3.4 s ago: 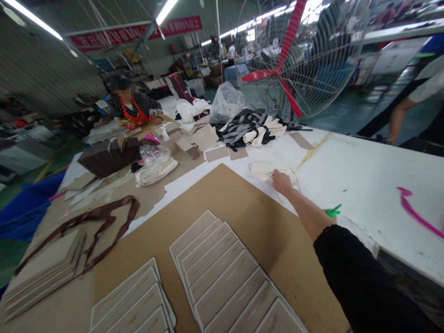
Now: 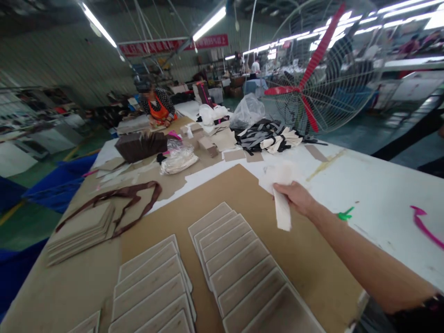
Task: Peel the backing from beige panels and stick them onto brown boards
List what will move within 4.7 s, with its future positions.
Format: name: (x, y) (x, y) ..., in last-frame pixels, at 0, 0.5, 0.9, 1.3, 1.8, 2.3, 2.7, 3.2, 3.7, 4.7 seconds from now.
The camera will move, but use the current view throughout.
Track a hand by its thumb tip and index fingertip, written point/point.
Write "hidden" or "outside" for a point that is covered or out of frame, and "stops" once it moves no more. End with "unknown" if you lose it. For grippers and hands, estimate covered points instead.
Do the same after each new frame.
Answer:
bunch of off-white fabric strips: (281, 191) outside hidden hidden hidden outside outside outside outside outside
right hand: (272, 184)/(270, 187) outside unknown

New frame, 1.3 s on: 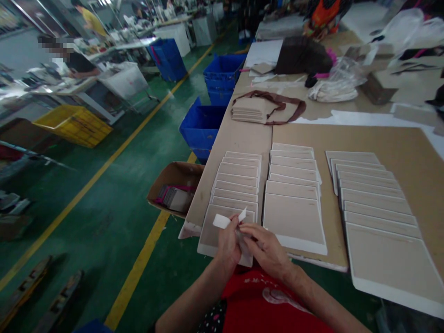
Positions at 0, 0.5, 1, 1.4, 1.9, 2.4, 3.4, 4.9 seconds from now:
bunch of off-white fabric strips: (232, 227) (305, 230) (343, 235) (365, 234) (359, 244) (373, 262) (351, 252) (347, 251)
left hand: (242, 217)/(240, 217) (317, 220)/(308, 222) (358, 222)/(345, 226) (393, 228)/(366, 224) (385, 243)/(377, 248) (386, 264)/(391, 262) (354, 252)/(354, 231) (347, 246)/(347, 230)
right hand: (248, 241)/(239, 234) (319, 219)/(311, 219) (407, 202)/(388, 204) (404, 223)/(396, 232) (397, 255)/(388, 263) (397, 234)/(392, 240) (371, 229)/(371, 235) (419, 237)/(424, 242)

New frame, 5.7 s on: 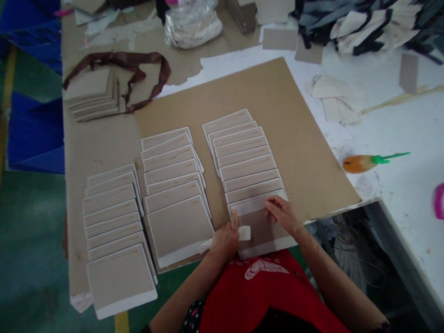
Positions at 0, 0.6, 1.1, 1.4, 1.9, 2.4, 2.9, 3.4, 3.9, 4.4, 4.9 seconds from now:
bunch of off-white fabric strips: (230, 237) (228, 232) (225, 237) (226, 236) (235, 239) (232, 236) (232, 240) (231, 237) (230, 227) (228, 224) (228, 223)
off-white fabric strip: hidden hidden hidden (240, 205) (273, 201) (252, 199) (265, 202) (258, 206) (249, 203) stops
left hand: (233, 234)/(235, 212) (235, 229)/(237, 232) (239, 215)/(243, 221) (241, 213)/(241, 213) (246, 237)/(247, 231) (234, 232)/(239, 227) (236, 233)/(239, 220) (236, 234)/(240, 223) (233, 220)/(235, 204) (233, 219)/(233, 200) (233, 218)/(233, 199)
right hand: (266, 203)/(264, 203) (249, 216)/(249, 213) (234, 208)/(236, 214) (239, 205)/(240, 207) (263, 187)/(266, 189) (239, 192)/(243, 194) (257, 192)/(261, 195) (247, 198)/(252, 201) (234, 196)/(237, 198) stops

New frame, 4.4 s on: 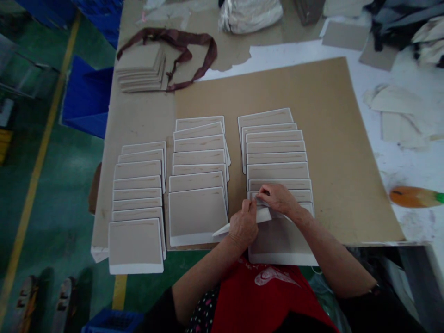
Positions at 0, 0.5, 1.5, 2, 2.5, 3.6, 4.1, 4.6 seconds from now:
bunch of off-white fabric strips: (246, 222) (245, 221) (242, 219) (240, 218) (241, 217) (248, 239) (239, 239) (231, 240)
off-white fabric strip: (273, 205) (271, 205) (278, 198) (279, 196) (280, 196) (298, 208) stops
left hand: (251, 218)/(254, 199) (251, 218)/(254, 199) (248, 214)/(253, 199) (247, 213)/(253, 198) (248, 213)/(255, 198) (266, 217)/(267, 220) unknown
right hand: (258, 194)/(260, 197) (257, 194)/(259, 197) (302, 198)/(303, 198) (300, 195)/(305, 192) (292, 200)/(292, 197) (255, 203)/(261, 212) unknown

